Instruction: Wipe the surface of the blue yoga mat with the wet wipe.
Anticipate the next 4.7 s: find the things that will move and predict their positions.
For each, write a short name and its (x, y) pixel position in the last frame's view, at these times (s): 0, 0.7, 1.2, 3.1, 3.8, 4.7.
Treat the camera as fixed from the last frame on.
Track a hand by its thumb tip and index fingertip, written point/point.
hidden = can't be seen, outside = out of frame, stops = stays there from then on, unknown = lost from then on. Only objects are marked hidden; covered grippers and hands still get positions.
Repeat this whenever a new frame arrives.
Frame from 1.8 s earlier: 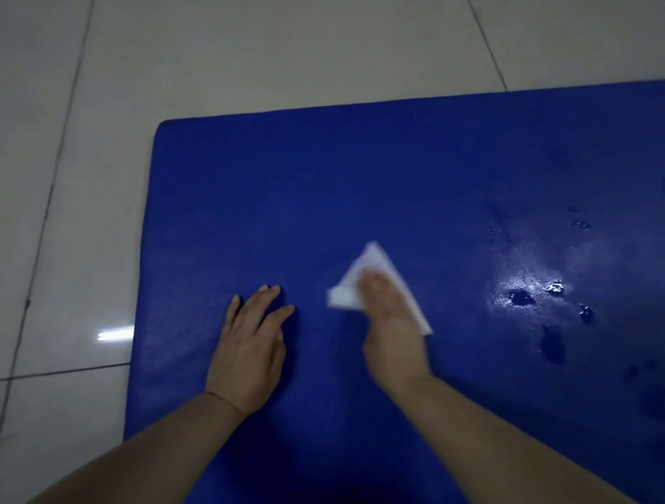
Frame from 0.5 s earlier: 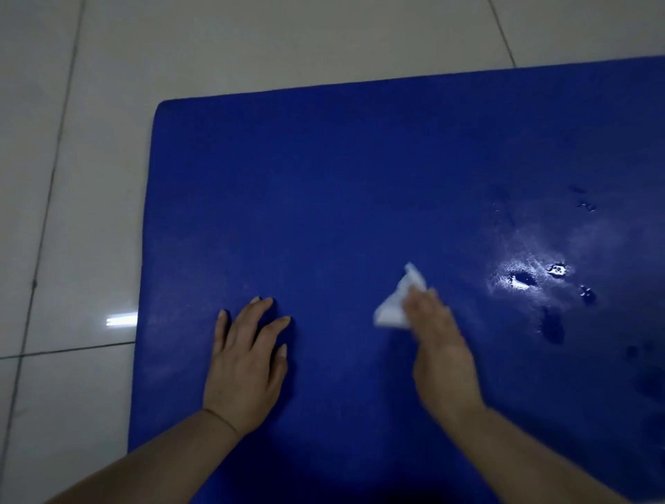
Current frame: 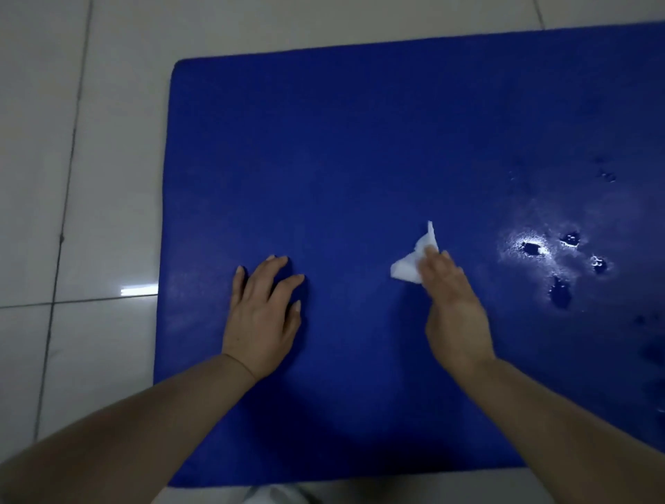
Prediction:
white wet wipe: (418, 258) (395, 333) (391, 323) (361, 297) (397, 357) (345, 427)
left hand: (292, 300)/(295, 277) (292, 302)/(294, 279) (292, 302)/(297, 277) (290, 332)/(298, 306) (282, 332)/(287, 303) (268, 362)/(277, 332)
right hand: (448, 300)/(431, 252) (415, 393)/(383, 339) (434, 350)/(400, 303) (380, 331)/(348, 295) (411, 404)/(374, 360) (389, 455)/(352, 414)

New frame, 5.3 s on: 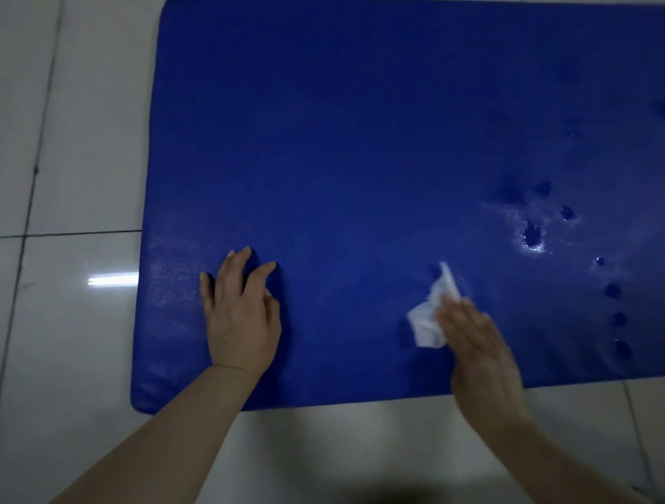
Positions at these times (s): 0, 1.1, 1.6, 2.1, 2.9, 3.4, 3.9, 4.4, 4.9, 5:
white wet wipe: (434, 310) (462, 281) (410, 330) (414, 336) (331, 264) (345, 207) (451, 253) (364, 267) (340, 352) (375, 352)
right hand: (474, 356)/(449, 305) (467, 300)/(452, 282) (442, 372)/(403, 326) (443, 365)/(396, 352) (328, 313)/(306, 274) (354, 240)/(329, 209) (467, 287)/(431, 247) (353, 317)/(350, 265) (371, 390)/(325, 375) (396, 366)/(359, 358)

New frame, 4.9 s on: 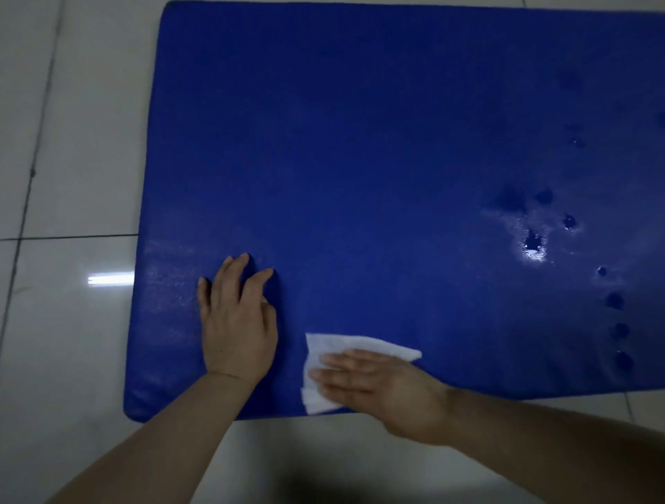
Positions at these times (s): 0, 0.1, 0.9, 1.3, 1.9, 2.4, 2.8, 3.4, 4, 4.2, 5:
white wet wipe: (338, 362) (373, 362) (432, 298) (467, 211) (501, 159) (513, 140) (568, 28) (425, 6) (448, 28) (506, 1) (493, 47)
left hand: (257, 299)/(263, 275) (255, 300)/(263, 275) (325, 249)/(324, 204) (323, 256)/(331, 208) (366, 169)/(359, 172) (429, 66)/(417, 35) (414, 74)/(398, 69) stops
right hand: (369, 401)/(322, 385) (394, 377)/(357, 369) (436, 286)/(422, 287) (452, 193)/(439, 189) (495, 126)/(494, 129) (522, 131)/(506, 121) (577, 6)/(560, 4) (430, 38)/outside (465, 67)/(454, 20) (507, 27)/outside (528, 80)/(510, 51)

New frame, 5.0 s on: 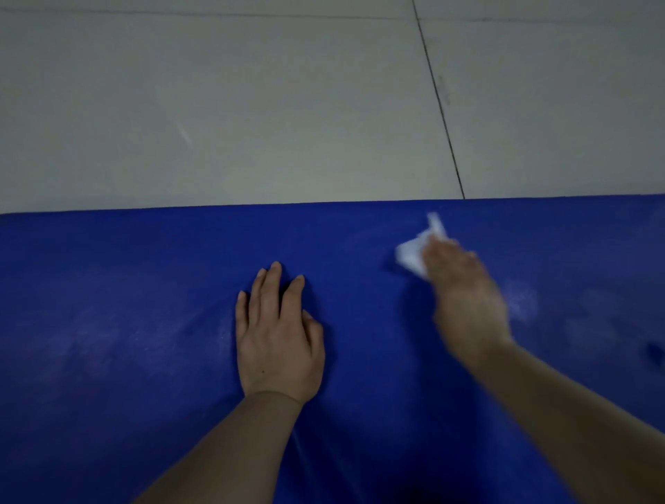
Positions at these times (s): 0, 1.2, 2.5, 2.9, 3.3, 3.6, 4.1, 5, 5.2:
white wet wipe: (420, 247) (386, 236) (544, 275) (455, 275) (488, 293) (445, 357) (482, 395) (480, 334) (372, 387)
left hand: (301, 312)/(293, 280) (300, 313)/(292, 280) (301, 312)/(290, 280) (301, 311)/(290, 278) (299, 309)/(291, 277) (294, 312)/(296, 289) (295, 421)/(301, 375) stops
right hand: (464, 299)/(440, 254) (401, 291)/(371, 235) (550, 317)/(527, 267) (475, 314)/(464, 260) (518, 355)/(482, 292) (469, 433)/(426, 359) (470, 413)/(447, 388) (455, 342)/(455, 311) (356, 442)/(344, 382)

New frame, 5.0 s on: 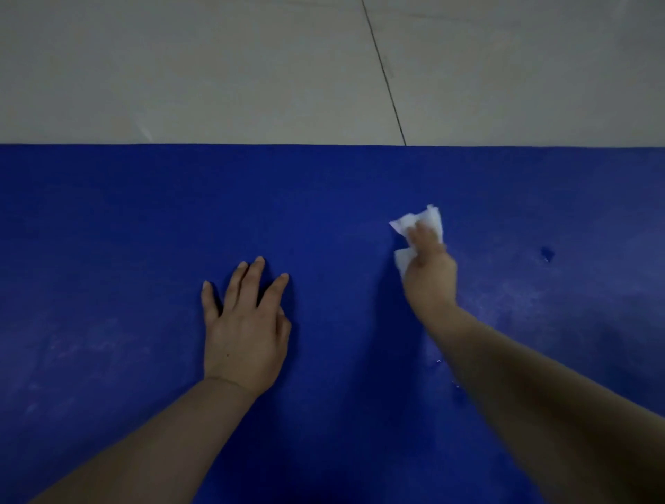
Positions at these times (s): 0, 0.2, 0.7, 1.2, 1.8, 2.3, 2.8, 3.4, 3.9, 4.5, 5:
white wet wipe: (418, 235) (336, 282) (361, 244) (384, 240) (404, 265) (402, 277) (309, 300) (357, 314) (387, 324) (413, 294) (460, 248)
right hand: (400, 242)/(399, 221) (325, 328)/(313, 279) (366, 296)/(353, 252) (401, 296)/(382, 243) (423, 339)/(406, 286) (418, 347)/(402, 285) (332, 363)/(309, 318) (392, 381)/(352, 329) (372, 362)/(379, 322) (412, 326)/(424, 288) (449, 268)/(460, 244)

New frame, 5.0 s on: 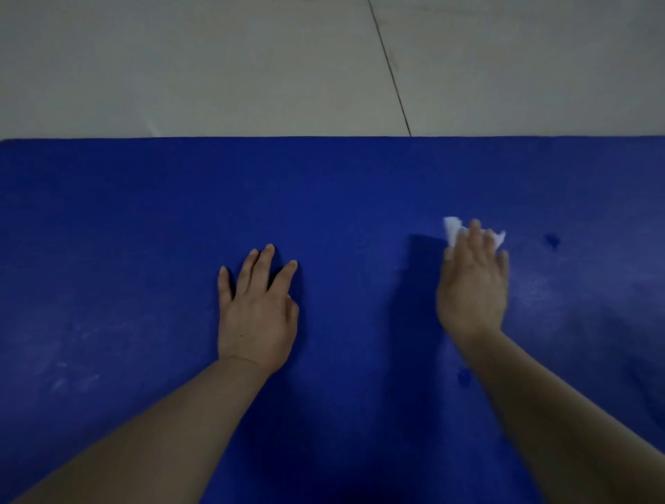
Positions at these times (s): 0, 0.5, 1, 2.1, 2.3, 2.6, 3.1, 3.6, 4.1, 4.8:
white wet wipe: (465, 234) (402, 261) (425, 258) (381, 330) (424, 297) (361, 323) (400, 340) (466, 341) (345, 297) (343, 335)
left hand: (284, 297)/(286, 262) (282, 297)/(285, 262) (280, 297)/(285, 263) (299, 378)/(312, 340) (296, 374)/(306, 341) (295, 376)/(305, 342) (296, 372)/(305, 342) (285, 386)/(291, 374) (274, 388)/(284, 374) (277, 386)/(282, 370)
right hand: (455, 253)/(465, 230) (401, 279)/(405, 243) (432, 274)/(433, 241) (373, 377)/(361, 335) (432, 325)/(426, 283) (351, 354)/(333, 316) (389, 372)/(379, 339) (440, 365)/(446, 323) (357, 332)/(343, 287) (390, 388)/(348, 343)

